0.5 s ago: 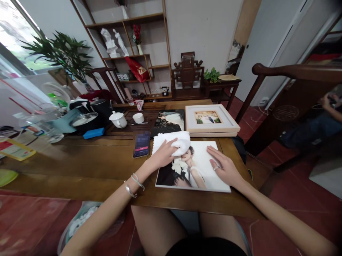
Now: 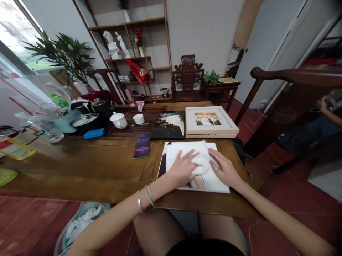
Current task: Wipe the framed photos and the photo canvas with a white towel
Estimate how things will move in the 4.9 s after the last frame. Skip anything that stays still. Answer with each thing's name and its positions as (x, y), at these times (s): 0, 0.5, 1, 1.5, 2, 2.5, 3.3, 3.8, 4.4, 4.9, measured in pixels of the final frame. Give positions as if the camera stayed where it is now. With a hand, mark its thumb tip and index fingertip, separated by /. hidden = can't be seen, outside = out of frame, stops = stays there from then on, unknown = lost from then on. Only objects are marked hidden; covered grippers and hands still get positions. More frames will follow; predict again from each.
white towel: (188, 159) (190, 167) (174, 149) (176, 157) (172, 146) (175, 172) (181, 188) (170, 148) (173, 153) (175, 160)
left hand: (196, 174)/(198, 167) (198, 187)/(201, 179) (184, 161)/(185, 156) (182, 171)/(185, 167) (178, 159)/(181, 154) (179, 191)/(186, 185) (185, 217)/(188, 208) (178, 160)/(180, 154) (182, 171)/(180, 168) (173, 174)/(180, 175)

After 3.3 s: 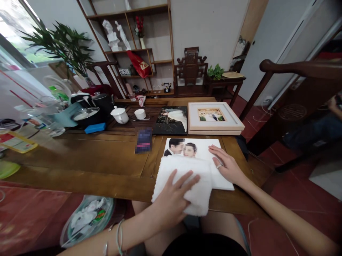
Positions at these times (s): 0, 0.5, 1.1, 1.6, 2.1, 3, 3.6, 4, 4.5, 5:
white towel: (183, 184) (172, 144) (176, 149) (178, 156) (180, 150) (198, 174) (172, 154) (168, 148) (187, 176) (176, 148)
left hand: (187, 213)/(190, 205) (181, 157)/(183, 151) (185, 168)/(182, 165) (175, 171)/(183, 172) (188, 164)/(191, 156) (215, 193)/(213, 181) (185, 167)/(186, 161) (181, 159)/(180, 155) (194, 201)/(200, 190) (184, 163)/(185, 158)

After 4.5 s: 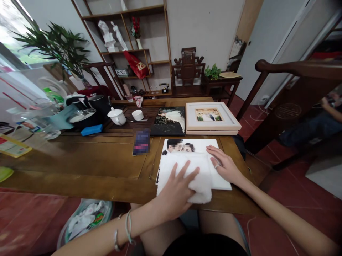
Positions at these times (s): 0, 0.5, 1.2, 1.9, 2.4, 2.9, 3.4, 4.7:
white towel: (185, 176) (174, 149) (189, 145) (184, 142) (190, 165) (195, 170) (175, 143) (186, 186)
left hand: (192, 201)/(198, 190) (182, 164)/(183, 158) (204, 146)/(200, 142) (196, 148)/(195, 145) (201, 183)/(202, 177) (206, 191)/(205, 182) (180, 153)/(183, 150) (185, 212)/(188, 206)

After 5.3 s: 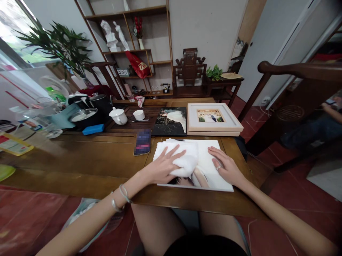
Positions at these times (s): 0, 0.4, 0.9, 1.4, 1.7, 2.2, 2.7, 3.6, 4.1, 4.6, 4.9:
white towel: (176, 159) (179, 171) (180, 159) (177, 146) (187, 174) (185, 148) (193, 174) (192, 161) (192, 170) (193, 175) (189, 169)
left hand: (173, 175)/(181, 171) (175, 189)/(184, 185) (178, 176)/(185, 173) (180, 157)/(187, 152) (191, 196)/(194, 191) (191, 158)/(196, 152) (203, 197)/(204, 187) (204, 169)/(203, 163) (197, 190)/(202, 185) (196, 192)/(201, 186) (192, 189)/(199, 181)

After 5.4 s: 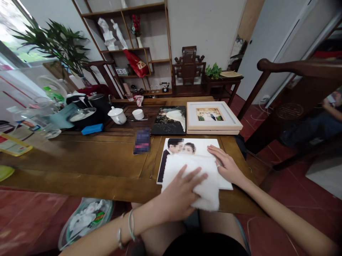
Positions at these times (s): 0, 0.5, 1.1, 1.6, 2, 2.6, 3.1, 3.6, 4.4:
white towel: (190, 180) (180, 145) (183, 165) (176, 154) (179, 163) (173, 173) (186, 151) (203, 143) (190, 173)
left hand: (194, 207)/(199, 199) (186, 158)/(191, 153) (187, 183)/(193, 179) (178, 170)/(184, 168) (179, 178)/(183, 179) (173, 188)/(177, 189) (196, 150)/(195, 148) (219, 142)/(212, 143) (196, 198)/(199, 189)

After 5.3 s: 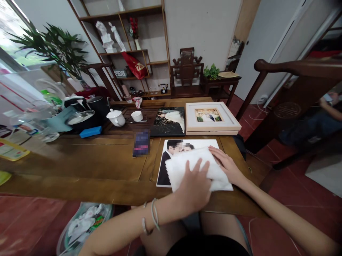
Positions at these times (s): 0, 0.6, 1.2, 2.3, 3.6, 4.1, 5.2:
white towel: (196, 171) (182, 176) (175, 151) (181, 174) (180, 175) (185, 158) (200, 190)
left hand: (211, 190)/(208, 181) (185, 198)/(193, 192) (174, 164)/(184, 162) (180, 194)/(192, 190) (180, 194)/(188, 193) (188, 174)/(196, 169) (213, 214)/(211, 205)

